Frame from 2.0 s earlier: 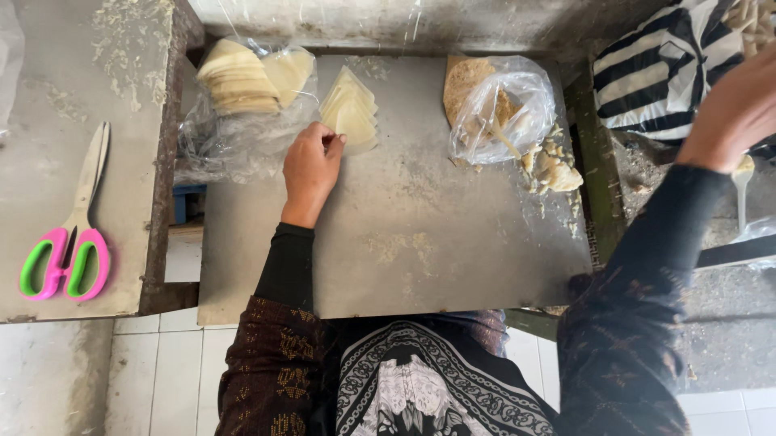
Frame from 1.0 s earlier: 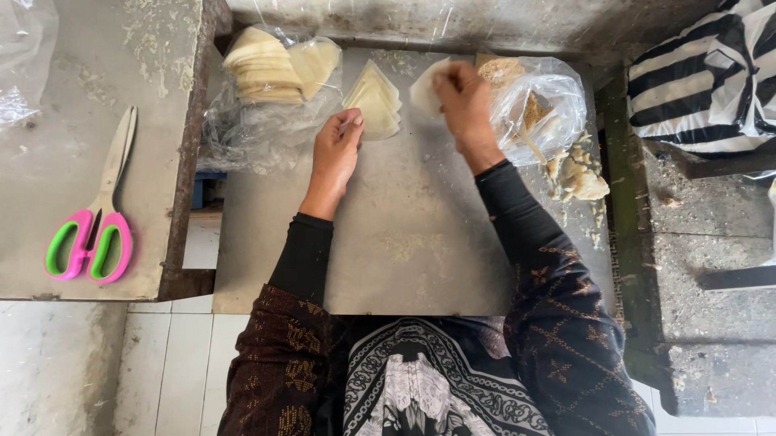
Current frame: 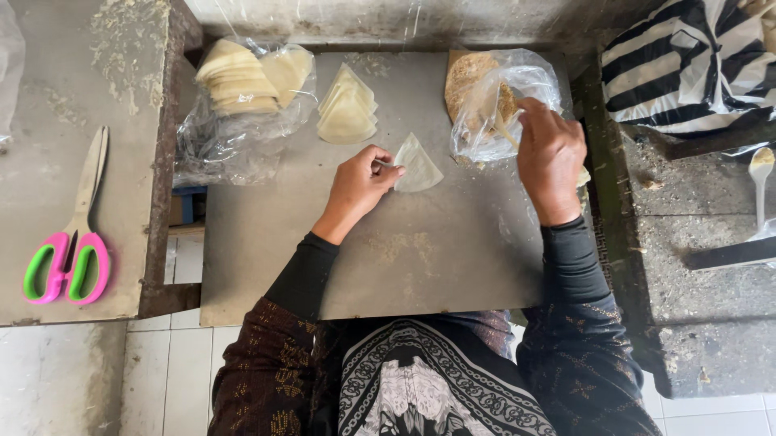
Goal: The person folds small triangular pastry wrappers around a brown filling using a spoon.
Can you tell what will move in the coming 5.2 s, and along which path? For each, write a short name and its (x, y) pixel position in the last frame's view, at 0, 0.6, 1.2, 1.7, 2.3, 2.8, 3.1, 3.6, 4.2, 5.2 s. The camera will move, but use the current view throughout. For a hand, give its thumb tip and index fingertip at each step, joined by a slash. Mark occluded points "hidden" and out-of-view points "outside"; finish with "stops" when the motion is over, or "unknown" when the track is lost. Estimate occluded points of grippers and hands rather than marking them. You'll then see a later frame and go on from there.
small plastic spoon: (507, 131) (510, 116) (518, 113) (508, 146) (434, 165) (428, 165) (442, 157) (529, 128) (506, 142) (506, 142)
left hand: (402, 171)/(390, 163) (395, 172)/(387, 164) (392, 170)/(387, 165) (388, 171)/(383, 164) (389, 171)/(384, 164) (390, 170)/(385, 163) (390, 170)/(385, 164) (388, 164)/(386, 159) (392, 173)/(392, 162) (397, 177)/(394, 165)
right hand: (523, 120)/(518, 110) (515, 122)/(522, 123) (533, 117)/(531, 123) (533, 151)/(525, 161) (451, 167)/(451, 164) (454, 166)/(451, 160) (464, 162)/(462, 161) (552, 128)/(548, 135) (451, 181)/(452, 174) (429, 179)/(423, 173)

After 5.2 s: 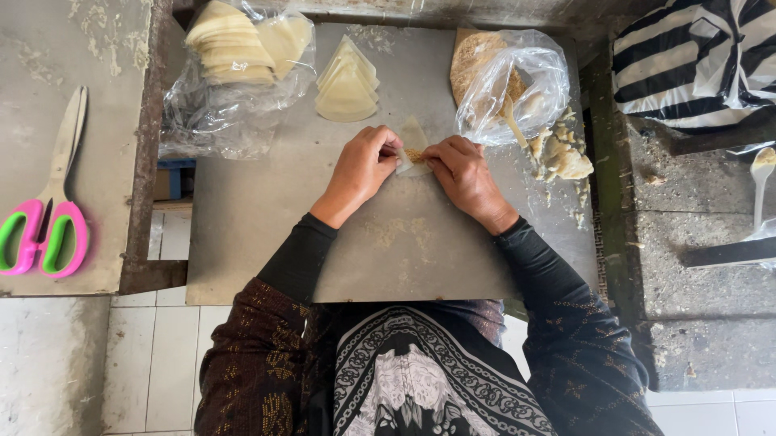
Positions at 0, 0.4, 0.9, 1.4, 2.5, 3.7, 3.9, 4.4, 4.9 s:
left hand: (398, 159)/(395, 145) (401, 160)/(397, 150) (402, 160)/(402, 154) (407, 165)/(402, 158) (407, 164)/(407, 159) (407, 164)/(404, 159) (406, 163)/(402, 156) (406, 159)/(401, 154) (405, 152)/(401, 148)
right hand: (431, 162)/(425, 156) (420, 162)/(416, 156) (421, 172)/(417, 158) (418, 166)/(416, 152) (424, 167)/(419, 159) (418, 173)/(418, 163) (416, 166)/(416, 159) (416, 163)/(416, 156) (415, 158)/(417, 153)

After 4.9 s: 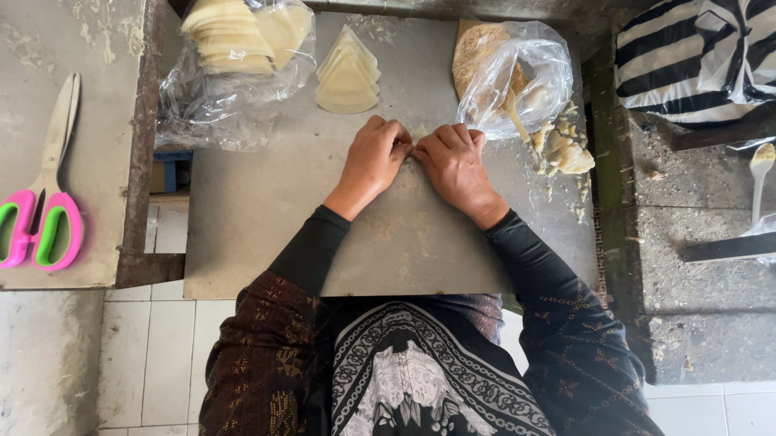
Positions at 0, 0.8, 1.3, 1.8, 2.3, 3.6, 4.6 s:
triangular pastry wrapper: (413, 145) (414, 144) (413, 127) (417, 120) hidden hidden hidden
triangular pastry wrapper: hidden hidden hidden hidden (353, 80) (368, 66) (419, 137)
left hand: (407, 147)/(403, 143) (408, 142)/(405, 140) (380, 116)/(377, 115) (330, 101)/(316, 86) (328, 98)/(322, 83) (346, 99)/(340, 81) (402, 143)/(389, 143)
right hand: (418, 153)/(420, 148) (434, 155)/(423, 140) (436, 133)/(424, 102) (428, 128)/(425, 116) (561, 90)/(563, 84) (381, 60)/(384, 56) (426, 171)/(426, 150)

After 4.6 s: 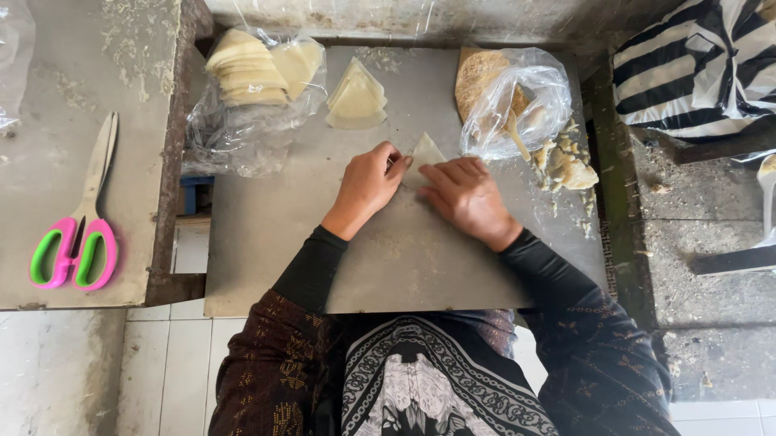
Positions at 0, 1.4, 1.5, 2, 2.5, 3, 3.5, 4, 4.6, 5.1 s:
clear plastic bag of brown filling: (513, 101) (513, 101) (513, 101) (500, 105) (505, 119) (502, 126) (494, 126) (491, 108) (489, 99) (491, 93)
right hand: (432, 188)/(432, 168) (539, 110)/(573, 76) (540, 100)/(581, 55) (529, 67)/(510, 57) (520, 146)/(516, 125) (515, 77)/(512, 71) (470, 59)/(473, 59) (500, 35)/(502, 34) (501, 108)/(507, 104) (509, 79)/(508, 61)

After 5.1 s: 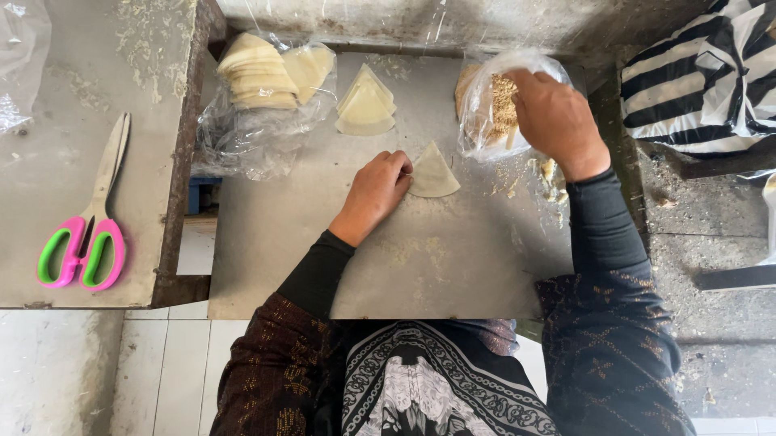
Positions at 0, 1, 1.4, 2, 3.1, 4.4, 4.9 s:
small plastic spoon: (512, 136) (538, 128) (535, 134) (504, 157) (450, 173) (524, 128) (534, 131)
right hand: (517, 91)/(516, 73) (549, 145)/(548, 141) (552, 140)/(551, 138) (540, 172)/(535, 167) (487, 177)/(485, 174) (551, 138)/(554, 134) (458, 196)/(449, 184)

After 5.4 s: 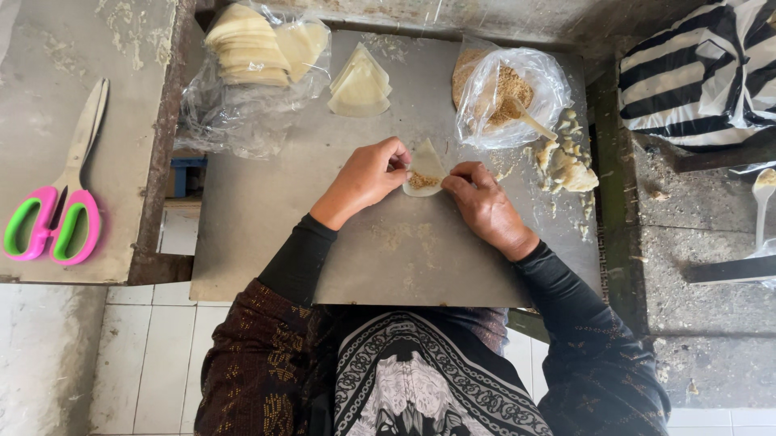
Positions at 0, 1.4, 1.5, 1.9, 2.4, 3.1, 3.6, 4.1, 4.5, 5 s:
triangular pastry wrapper: (424, 172) (427, 163) (428, 159) (430, 155) (430, 164) (432, 163) (430, 162) (428, 163) (425, 159) (425, 156)
left hand: (408, 171)/(404, 160) (417, 199)/(418, 177) (420, 199)/(420, 176) (418, 185)/(419, 174) (421, 170)/(417, 163) (421, 175)/(416, 169) (421, 173)/(415, 165) (414, 159)/(410, 156) stops
right hand: (453, 192)/(445, 180) (438, 198)/(432, 177) (441, 193)/(433, 174) (441, 179)/(438, 167) (439, 175)/(437, 162) (431, 181)/(435, 165) (431, 177)/(434, 164) (433, 172)/(434, 160) (434, 165)/(434, 155) (436, 162)/(436, 153)

